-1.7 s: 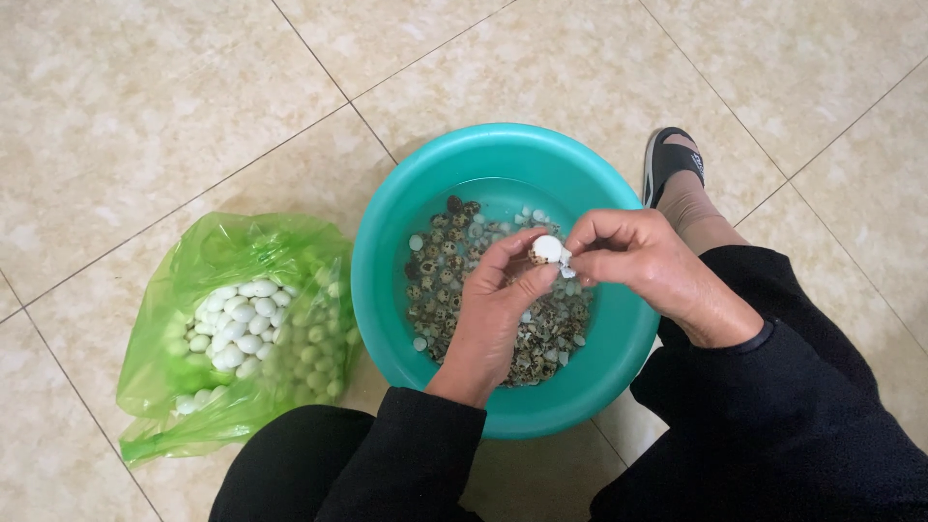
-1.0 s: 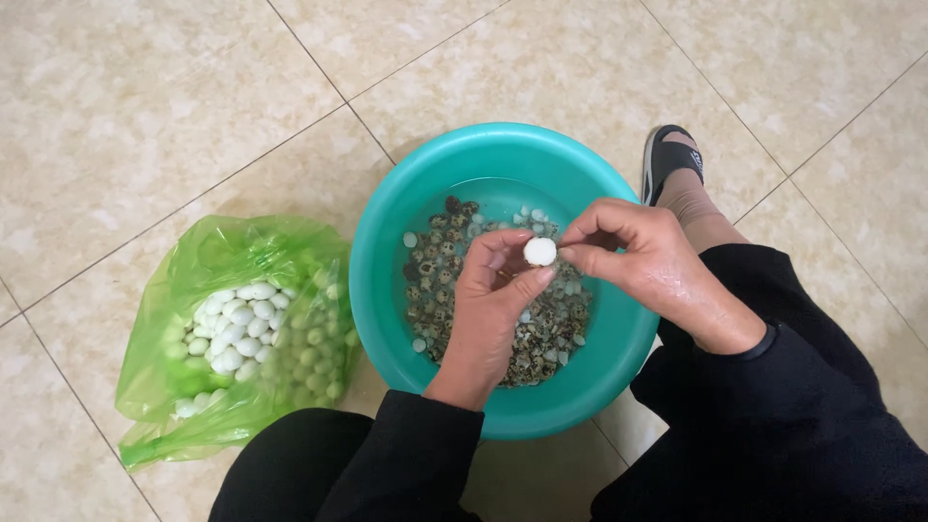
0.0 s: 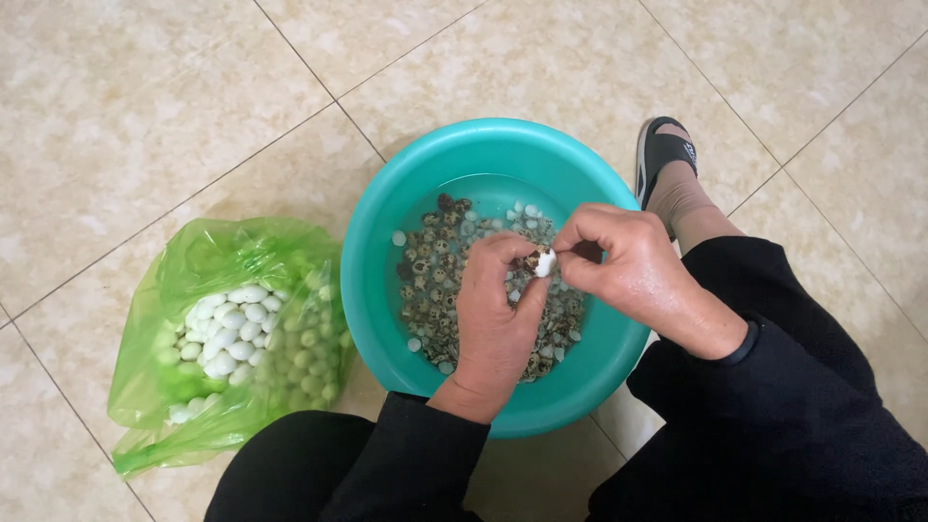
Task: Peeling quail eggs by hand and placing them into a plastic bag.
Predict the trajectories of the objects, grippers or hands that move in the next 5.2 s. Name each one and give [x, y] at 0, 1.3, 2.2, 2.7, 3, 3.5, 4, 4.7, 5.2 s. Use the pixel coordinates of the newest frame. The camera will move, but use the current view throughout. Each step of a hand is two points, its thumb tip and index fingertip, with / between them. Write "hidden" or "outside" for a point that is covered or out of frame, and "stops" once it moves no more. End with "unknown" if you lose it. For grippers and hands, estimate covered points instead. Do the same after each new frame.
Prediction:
quail egg: [541, 262] [541, 263] [560, 264] [552, 272] [543, 255] [537, 259] [528, 261] [515, 258] [491, 256]
strip of eggshell: hidden hidden [571, 241] [574, 250] [564, 248] [564, 239] [568, 232] [607, 209] [608, 202]
left hand: [546, 269]/[532, 249] [570, 280]/[536, 250] [557, 279]/[551, 224] [562, 289]/[556, 257] [555, 274]/[529, 230] [545, 264]/[539, 242] [515, 256]/[521, 233] [502, 256]/[498, 232] [477, 262]/[474, 243]
right hand: [560, 257]/[560, 263] [566, 259]/[562, 258] [592, 243]/[590, 242] [580, 265]/[559, 239] [574, 262]/[567, 256] [588, 243]/[585, 238] [606, 229]/[607, 227] [665, 201]/[653, 190] [689, 191]/[676, 181]

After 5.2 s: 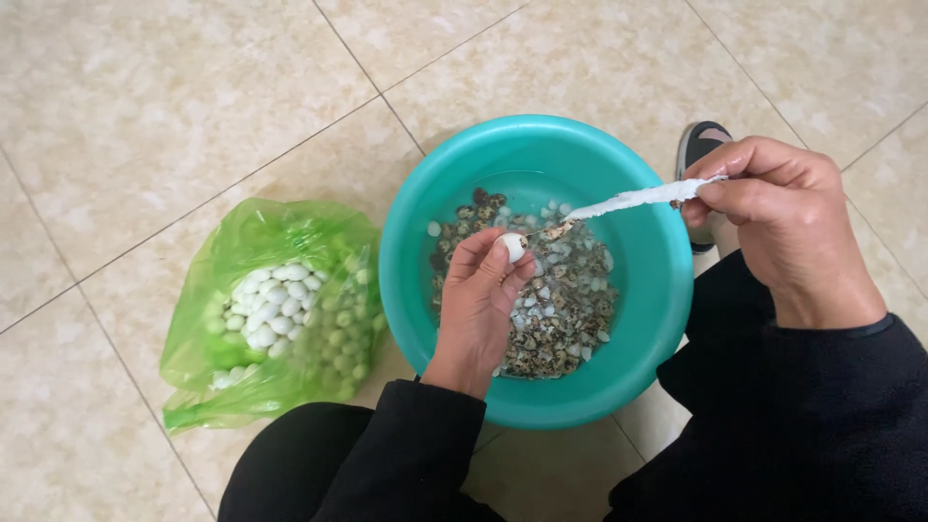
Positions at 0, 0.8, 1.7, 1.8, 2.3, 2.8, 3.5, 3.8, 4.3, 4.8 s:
quail egg: [512, 246] [528, 261] [544, 269] [537, 266] [239, 290] [254, 319] hidden hidden hidden hidden
quail egg: hidden hidden hidden hidden hidden hidden [511, 226] [503, 215] [533, 232] [540, 226]
left hand: [498, 252]/[496, 233] [497, 238]/[528, 257] [538, 253]/[540, 255] [557, 275]/[539, 251] [257, 292]/[237, 289] [277, 330]/[243, 309] [302, 253]/[284, 225] [421, 253]/[416, 208] [544, 247]/[533, 225] [546, 245]/[541, 220]
right hand: [716, 190]/[702, 180] [546, 249]/[542, 243] [592, 220]/[598, 225] [597, 221]/[603, 227] [583, 260]/[593, 257] [550, 247]/[567, 243] [508, 239]/[517, 234] [504, 221]/[509, 203] [545, 229]/[555, 232] [558, 222]/[555, 223]

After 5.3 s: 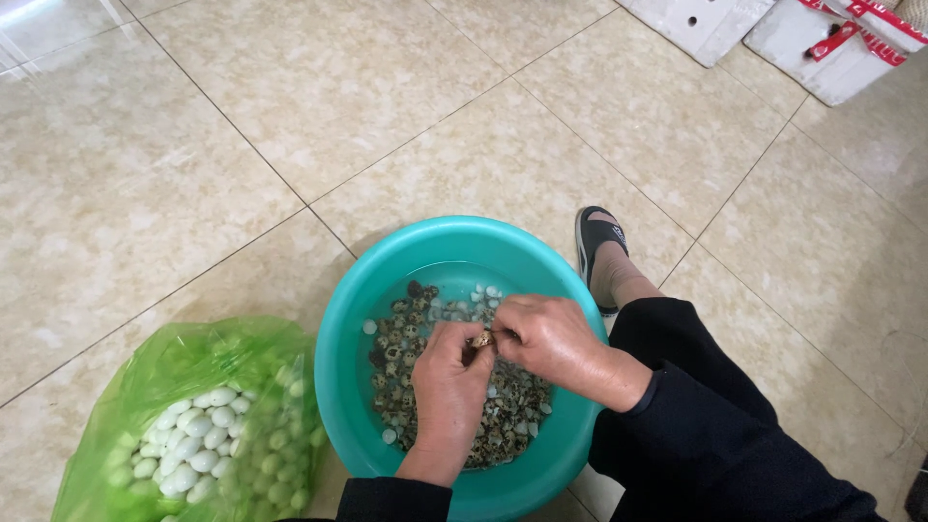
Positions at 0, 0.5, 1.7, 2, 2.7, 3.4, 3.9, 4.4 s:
left hand: [489, 351]/[484, 338] [495, 354]/[487, 333] [492, 343]/[481, 315] [487, 346]/[484, 325] [505, 348]/[488, 316] [495, 347]/[485, 319] [492, 345]/[482, 331] [501, 352]/[484, 333]
right hand: [507, 338]/[508, 335] [515, 332]/[515, 326] [504, 330]/[502, 339] [504, 332]/[504, 342] [522, 320]/[528, 323] [510, 339]/[509, 336] [509, 337]/[510, 341] [520, 336]/[520, 341]

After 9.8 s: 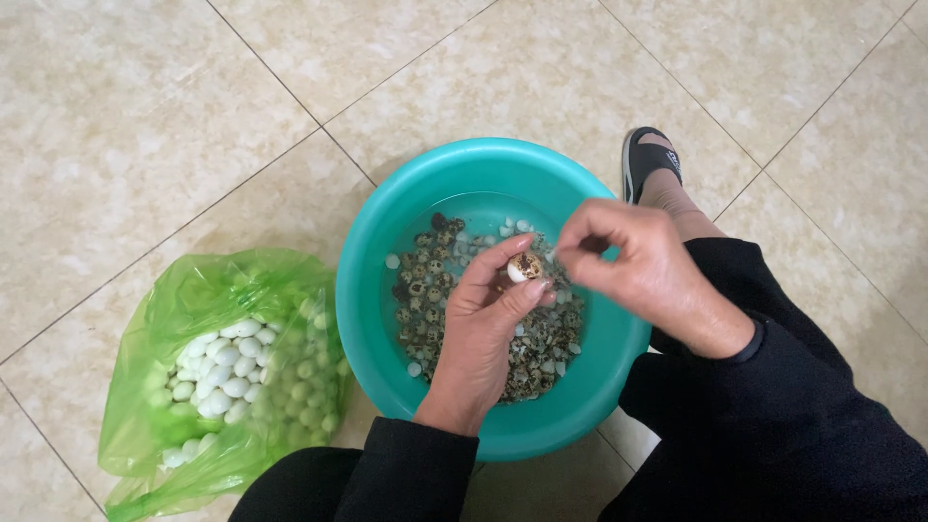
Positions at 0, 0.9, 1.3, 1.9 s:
left hand: [542, 284]/[529, 240] [551, 289]/[525, 265] [558, 294]/[544, 256] [548, 302]/[529, 262]
right hand: [567, 260]/[564, 259] [548, 267]/[550, 282] [561, 261]/[561, 270] [554, 287]/[558, 280]

